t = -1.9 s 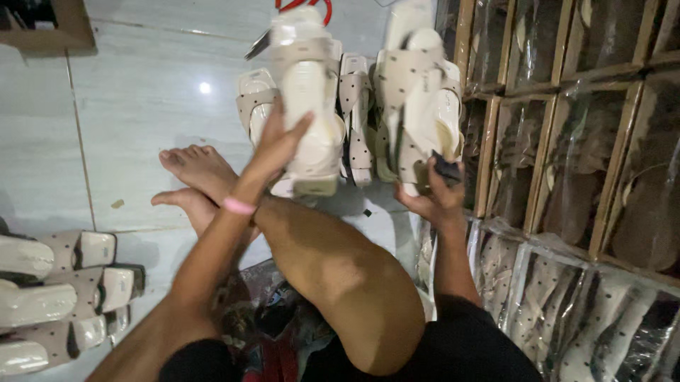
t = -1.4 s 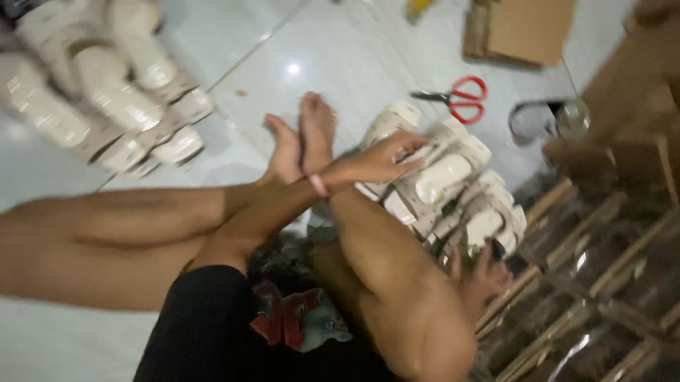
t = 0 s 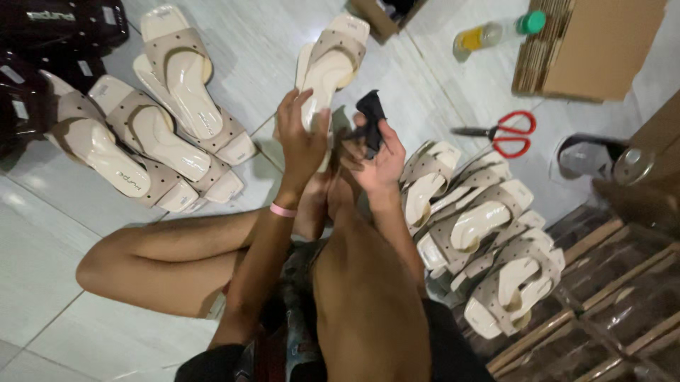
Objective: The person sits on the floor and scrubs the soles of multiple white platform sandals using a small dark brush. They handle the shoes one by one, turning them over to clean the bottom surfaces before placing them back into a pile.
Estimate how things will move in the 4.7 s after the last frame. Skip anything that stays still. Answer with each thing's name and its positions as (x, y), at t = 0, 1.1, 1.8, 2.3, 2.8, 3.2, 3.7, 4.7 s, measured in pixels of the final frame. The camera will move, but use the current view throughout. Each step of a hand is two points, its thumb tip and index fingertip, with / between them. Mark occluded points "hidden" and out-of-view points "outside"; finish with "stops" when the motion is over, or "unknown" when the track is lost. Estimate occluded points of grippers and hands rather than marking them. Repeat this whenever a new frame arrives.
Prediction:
small dark cleaning cloth: (371, 117) (364, 130) (499, 75) (517, 81) (535, 88) (501, 104) (496, 74) (341, 74)
clear bottle with green cap and yellow label: (497, 33) hidden hidden hidden (534, 80) (532, 80) (491, 64) hidden
cream polka-dot sandal: (327, 74) (303, 77) (303, 77) (288, 69) (318, 96) (295, 85) (313, 84) (313, 90)
cream polka-dot sandal: (307, 80) (266, 97) stops
left hand: (324, 112)/(311, 93) (360, 117)/(352, 111) (311, 122)/(287, 93) (291, 96)/(256, 66) (328, 128)/(295, 109) (312, 112)/(275, 90) (328, 118)/(293, 91) (321, 140)/(310, 110)
right hand: (385, 122)/(362, 124) (374, 141)/(360, 124) (480, 97)/(495, 74) (333, 138)/(346, 134) (322, 145)/(337, 127) (332, 137)/(344, 123) (333, 139)/(343, 123) (340, 103)/(330, 74)

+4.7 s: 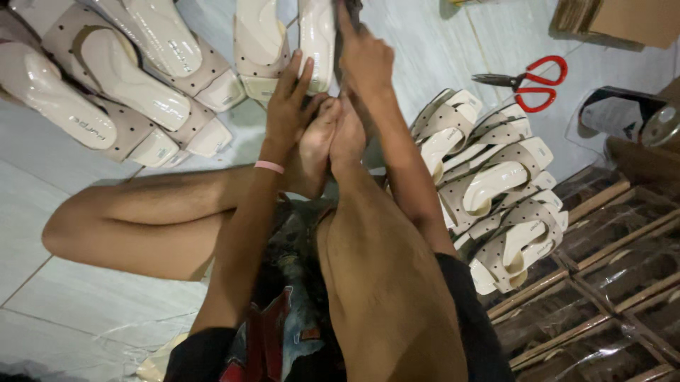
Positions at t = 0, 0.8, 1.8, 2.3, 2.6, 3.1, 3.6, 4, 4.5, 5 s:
small dark cleaning cloth: (350, 8) (329, 18) (308, 35) (269, 8) (280, 7) (264, 22) (271, 35) (282, 41) (280, 31) (282, 17)
cream polka-dot sandal: (260, 34) (260, 34) (260, 34) (246, 30) (249, 33) (246, 37) (252, 33) (253, 30) (255, 30) (259, 33)
left hand: (325, 96)/(313, 59) (320, 92)/(305, 57) (305, 80)/(283, 53) (284, 77)/(262, 49) (286, 78)/(262, 48) (284, 77)/(267, 46) (285, 80)/(267, 53) (286, 80)/(272, 55) (288, 82)/(277, 57) (286, 80)/(280, 71)
right hand: (347, 48)/(336, 9) (339, 48)/(327, 22) (326, 57)/(305, 32) (291, 31)/(261, 9) (292, 22)/(274, 2) (296, 25)/(264, 22) (303, 36)/(273, 34) (308, 36)/(284, 41) (308, 24)/(281, 32) (307, 26)/(289, 36)

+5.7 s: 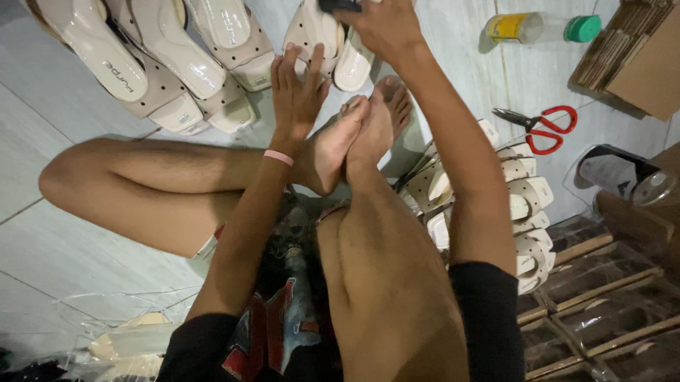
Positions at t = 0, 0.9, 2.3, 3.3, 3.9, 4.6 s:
small dark cleaning cloth: (339, 5) (470, 53) (388, 86) (403, 101) (410, 108) (387, 102)
cream polka-dot sandal: (317, 23) (362, 59) (373, 35) stops
left hand: (327, 80)/(322, 52) (351, 133)/(339, 115) (359, 121)/(359, 96) (381, 88)/(388, 72) (389, 107)/(394, 93) (370, 99)/(372, 96)
right hand: (357, 21)/(334, 15) (474, 57)/(502, 33) (407, 90)/(389, 88) (396, 104)/(409, 83) (398, 116)/(413, 76) (382, 109)/(380, 88)

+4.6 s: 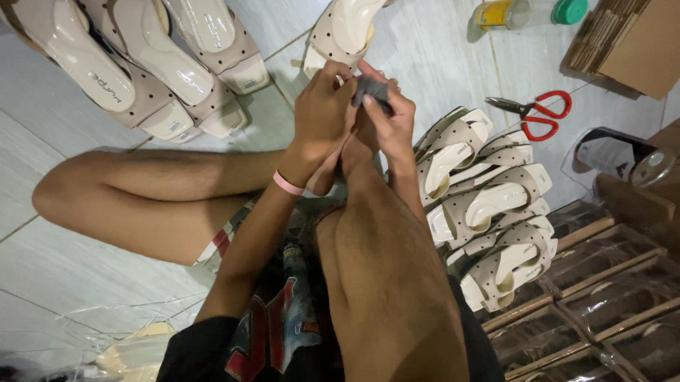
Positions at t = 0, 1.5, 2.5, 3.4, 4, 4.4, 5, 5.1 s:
small dark cleaning cloth: (371, 92) (560, 66) hidden outside (478, 10) (450, 37) (398, 56) (387, 52)
clear bottle with green cap and yellow label: (529, 13) (527, 27) hidden hidden hidden hidden hidden hidden
cream polka-dot sandal: (204, 19) (244, 15) (264, 14) (211, 10) (206, 13) (208, 14) (216, 16) (268, 22)
cream polka-dot sandal: (232, 55) (224, 31) (228, 24) (234, 45) (237, 45) (231, 49) (243, 48) (223, 30)
left hand: (353, 89)/(354, 87) (281, 48)/(210, 18) (308, 59)/(268, 42) outside outside (242, 9)/outside (240, 6)/outside (295, 48)/(238, 3)
right hand: (366, 100)/(363, 79) (568, 45)/(567, 27) unknown

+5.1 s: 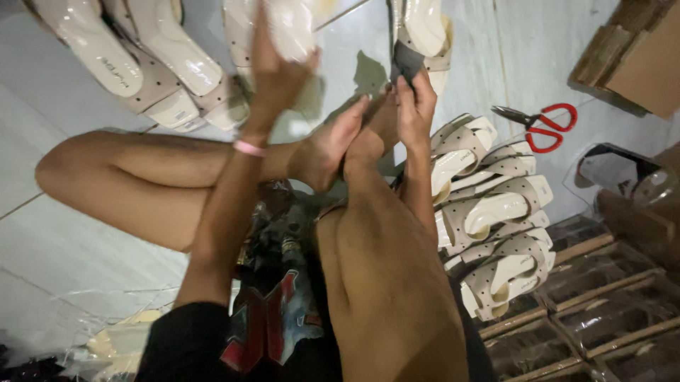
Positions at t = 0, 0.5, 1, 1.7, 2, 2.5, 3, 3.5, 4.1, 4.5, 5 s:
small dark cleaning cloth: (406, 63) (351, 42) (336, 20) (321, 46) (330, 48) (319, 44) (275, 17) outside (262, 4) (264, 7) outside
cream polka-dot sandal: (291, 23) (326, 46) (317, 37) (320, 31) (317, 34) (310, 38) (278, 37) stops
cream polka-dot sandal: (246, 37) (246, 37) (246, 37) (246, 37) (246, 37) (246, 37) (237, 32) (241, 20) stops
left hand: (314, 50)/(263, 3) (330, 99)/(306, 54) (330, 97)/(309, 60) (330, 97)/(310, 59) (331, 96)/(311, 58) (331, 96)/(311, 58) (273, 74)/(259, 42) (270, 81)/(263, 49) (269, 82)/(262, 48) (265, 81)/(261, 48) (262, 81)/(259, 46)
right hand: (401, 79)/(394, 72) (353, 61)/(345, 42) (344, 50)/(340, 28) (340, 64)/(326, 47) (351, 62)/(338, 55) (337, 68)/(324, 50) (295, 44)/(282, 19) (281, 27)/(271, 14) (282, 24)/(262, 10) (295, 26)/(277, 15) (287, 23)/(275, 15)

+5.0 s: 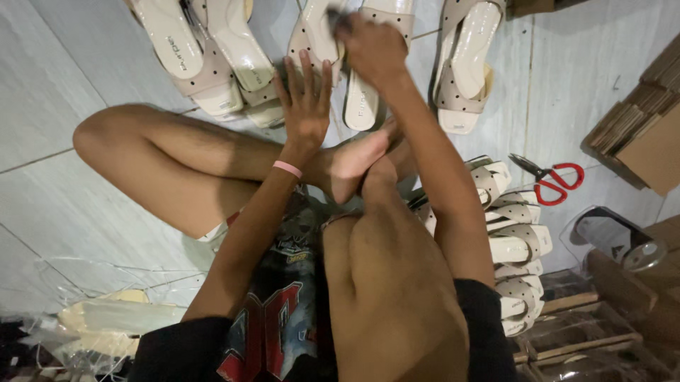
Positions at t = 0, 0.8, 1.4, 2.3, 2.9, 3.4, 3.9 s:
small dark cleaning cloth: (339, 20) (328, 29) (326, 45) (448, 57) (399, 1) (404, 13) (416, 45)
cream polka-dot sandal: (373, 59) (373, 59) (373, 59) (373, 59) (373, 59) (375, 104) (365, 107)
cream polka-dot sandal: (317, 34) (316, 35) (317, 30) (373, 120) (384, 103) (376, 106) (349, 95)
left hand: (314, 92)/(322, 60) (314, 91)/(320, 62) (316, 93)/(324, 62) (376, 189)/(349, 161) (389, 163)/(370, 145) (388, 163)/(368, 142) (317, 149)/(318, 123)
right hand: (348, 43)/(338, 34) (336, 57)/(334, 49) (340, 66)/(334, 58) (441, 78)/(439, 62) (407, 19)/(398, 10) (413, 30)/(406, 22) (418, 61)/(410, 43)

